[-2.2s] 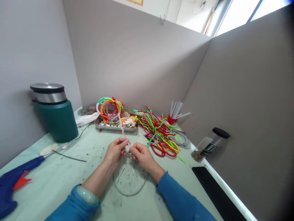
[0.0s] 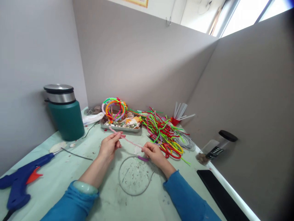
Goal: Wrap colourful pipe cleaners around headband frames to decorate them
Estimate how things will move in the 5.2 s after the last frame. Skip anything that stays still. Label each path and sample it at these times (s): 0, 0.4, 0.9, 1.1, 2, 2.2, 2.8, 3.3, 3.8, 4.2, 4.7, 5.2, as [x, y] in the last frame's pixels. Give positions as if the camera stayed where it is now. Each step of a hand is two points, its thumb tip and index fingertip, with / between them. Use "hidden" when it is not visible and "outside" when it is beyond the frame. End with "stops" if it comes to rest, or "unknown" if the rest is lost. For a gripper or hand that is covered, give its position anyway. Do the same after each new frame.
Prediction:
pink pipe cleaner: [126, 139] [125, 141] [128, 139] [129, 139] [127, 140] [125, 140] [140, 133] [142, 132] [143, 130] [140, 131] [150, 137] [157, 136]
left hand: [122, 134]/[122, 133] [116, 132]/[118, 131] [114, 130]/[114, 127] [114, 130]/[114, 126] [113, 130]/[112, 128] [110, 129]/[109, 128] [128, 138]/[126, 137] [134, 154]/[135, 156] [135, 153]/[137, 156] [136, 153]/[138, 156] [138, 155]/[139, 157] [137, 156]/[138, 159]
right hand: [142, 148]/[144, 153] [142, 149]/[145, 153] [144, 148]/[146, 152] [146, 147]/[147, 151] [145, 149]/[145, 153] [144, 151]/[143, 154] [147, 144]/[146, 143] [145, 145]/[145, 145] [140, 150]/[142, 152] stops

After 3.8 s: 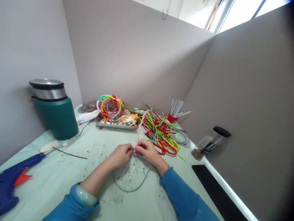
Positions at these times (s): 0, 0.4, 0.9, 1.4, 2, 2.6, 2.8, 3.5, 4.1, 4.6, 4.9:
pink pipe cleaner: [139, 128] [137, 128] [146, 134] [153, 133] [152, 130] [151, 128] [149, 127] [155, 134] [156, 139] [156, 141] [156, 142]
grey headband frame with purple wrap: [119, 187] [119, 186] [119, 188] [118, 190] [118, 190] [120, 191] [121, 192] [127, 182] [125, 177] [126, 179] [125, 180]
left hand: [132, 150]/[133, 154] [132, 150]/[134, 154] [134, 152]/[136, 154] [134, 153]/[134, 156] [134, 154]/[134, 156] [135, 151]/[135, 155] [136, 151]/[137, 154] [136, 145]/[138, 146] [135, 142]/[133, 144] stops

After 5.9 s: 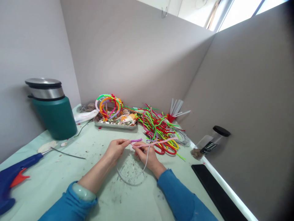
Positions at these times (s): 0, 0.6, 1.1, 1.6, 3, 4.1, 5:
pink pipe cleaner: [155, 143] [160, 159] [158, 166] [122, 163] [129, 126] [132, 126] [108, 144]
grey headband frame with purple wrap: [124, 180] [121, 182] [125, 186] [129, 186] [122, 187] [120, 189] [120, 188]
left hand: [134, 140]/[131, 143] [134, 145]/[130, 149] [136, 145]/[134, 147] [137, 144]/[136, 148] [136, 144]/[134, 151] [133, 147]/[131, 151] [131, 149]/[132, 151]
right hand: [134, 148]/[132, 148] [134, 148]/[133, 145] [134, 147]/[135, 146] [137, 144]/[138, 144] [138, 144]/[136, 144] [135, 151]/[135, 151] [137, 152]/[134, 151]

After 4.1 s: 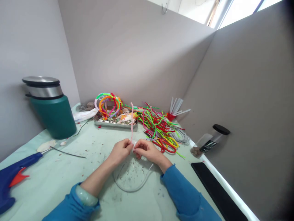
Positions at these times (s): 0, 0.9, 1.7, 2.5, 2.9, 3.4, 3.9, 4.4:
pink pipe cleaner: [132, 125] [108, 143] [138, 126] [135, 123] [136, 123] [135, 124] [138, 121] [148, 130]
grey headband frame with purple wrap: [120, 188] [120, 187] [119, 185] [119, 188] [119, 188] [119, 187] [122, 182] [122, 182]
left hand: [133, 146]/[131, 149] [131, 148]/[132, 150] [132, 146]/[132, 149] [131, 144]/[131, 148] [132, 145]/[132, 148] [132, 143]/[130, 144] [132, 146]/[136, 144] [132, 145]/[136, 146]

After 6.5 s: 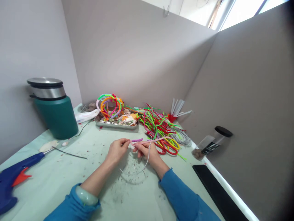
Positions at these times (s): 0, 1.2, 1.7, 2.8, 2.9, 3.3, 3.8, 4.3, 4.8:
pink pipe cleaner: [152, 141] [125, 123] [127, 124] [109, 138] [110, 135] [115, 131] [107, 142] [116, 132] [135, 126]
grey headband frame with purple wrap: [127, 180] [126, 179] [122, 181] [123, 189] stops
left hand: [130, 141]/[131, 143] [136, 143]/[133, 150] [134, 143]/[130, 150] [137, 145]/[135, 148] [136, 144]/[133, 148] [136, 144]/[132, 149] [137, 145]/[134, 148] [136, 146]/[134, 149] [134, 145]/[132, 148]

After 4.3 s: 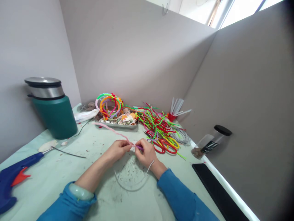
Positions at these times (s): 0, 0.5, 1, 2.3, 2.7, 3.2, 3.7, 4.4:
pink pipe cleaner: [115, 131] [135, 125] [144, 130] [153, 129] [153, 129] [150, 135] [151, 140] [144, 163]
grey headband frame with purple wrap: [122, 187] [121, 188] [122, 186] [126, 180] [127, 179] [128, 177] [128, 178] [126, 182]
left hand: [135, 145]/[133, 148] [134, 144]/[131, 148] [132, 144]/[135, 145] [134, 144]/[136, 144] [134, 143]/[136, 144] [132, 138]/[133, 138] [133, 143]/[134, 139] [135, 142]/[134, 148]
right hand: [137, 148]/[136, 148] [136, 149]/[136, 149] [137, 148]/[136, 149] [143, 137]/[142, 139] [142, 138]/[141, 140] [138, 143]/[136, 146] [136, 143]/[130, 146] [136, 142]/[136, 145]

